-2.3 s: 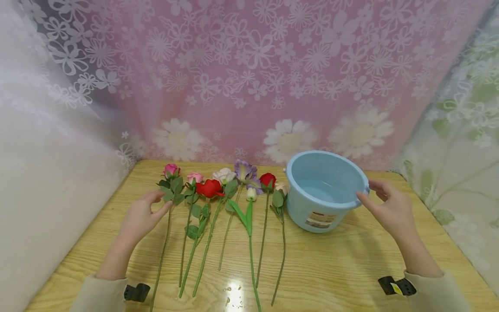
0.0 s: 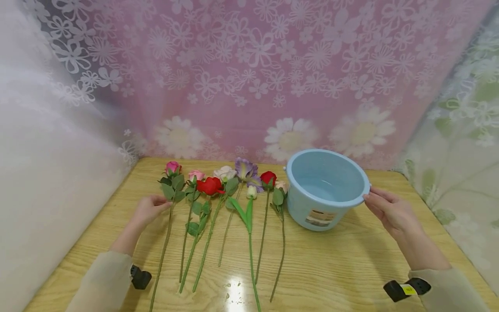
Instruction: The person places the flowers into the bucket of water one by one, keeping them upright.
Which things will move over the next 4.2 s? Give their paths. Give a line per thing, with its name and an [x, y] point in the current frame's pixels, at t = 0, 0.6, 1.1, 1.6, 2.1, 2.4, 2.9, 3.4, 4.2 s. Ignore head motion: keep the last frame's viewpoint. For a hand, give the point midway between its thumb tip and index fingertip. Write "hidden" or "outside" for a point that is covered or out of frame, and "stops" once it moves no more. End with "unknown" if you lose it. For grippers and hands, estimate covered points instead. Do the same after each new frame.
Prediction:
deep pink long-stemmed rose: [172, 209] [171, 209] [172, 209] [173, 209] [171, 206] [171, 204] [172, 199] [173, 192] [182, 179]
left hand: [176, 201] [178, 208] [178, 212] [177, 209] [177, 203] [177, 200] [178, 195] [180, 188] [189, 177]

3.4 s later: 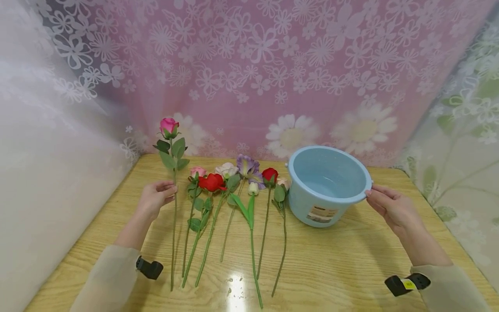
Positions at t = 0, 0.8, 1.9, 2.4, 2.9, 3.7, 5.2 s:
deep pink long-stemmed rose: [175, 188] [184, 175] [207, 163] [220, 159] [238, 154] [264, 143] [304, 112]
left hand: [182, 185] [191, 173] [213, 161] [228, 156] [245, 154] [271, 141] [312, 110]

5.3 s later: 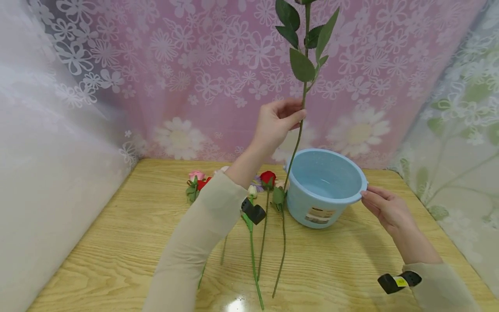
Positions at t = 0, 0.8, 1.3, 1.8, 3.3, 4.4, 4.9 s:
deep pink long-stemmed rose: [303, 110] [304, 90] [311, 98] [310, 119] [315, 149] stops
left hand: [310, 109] [312, 88] [317, 97] [318, 118] [321, 149] [268, 161] [253, 170]

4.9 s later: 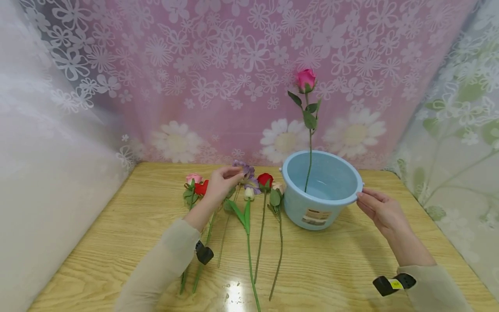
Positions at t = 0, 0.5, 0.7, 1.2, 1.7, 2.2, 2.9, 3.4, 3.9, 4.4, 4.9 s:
left hand: [248, 172] [237, 181] [228, 184] [210, 189] [203, 194] [200, 197] [195, 206] [196, 209] stops

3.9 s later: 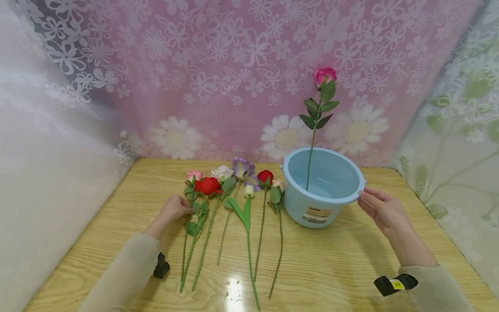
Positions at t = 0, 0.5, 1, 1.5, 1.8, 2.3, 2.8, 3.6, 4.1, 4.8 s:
light pink rose: [189, 211] [191, 211] [189, 210] [190, 205] [190, 198] [187, 189] [197, 187] [212, 182] [226, 179] [244, 173]
left hand: [197, 211] [197, 211] [196, 208] [195, 199] [193, 190] [192, 180] [202, 177] [223, 173] [236, 170] [254, 165]

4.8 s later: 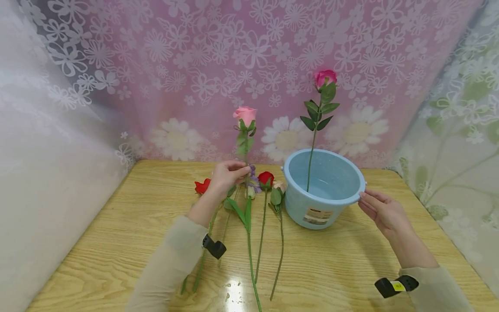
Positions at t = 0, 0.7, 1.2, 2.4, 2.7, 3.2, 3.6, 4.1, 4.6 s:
light pink rose: [247, 173] [261, 165] [265, 162] [275, 132] [282, 118] [283, 124] [287, 139] [294, 154] [296, 162]
left hand: [255, 166] [268, 159] [273, 155] [282, 123] [288, 111] [289, 116] [295, 132] [301, 149] [302, 157]

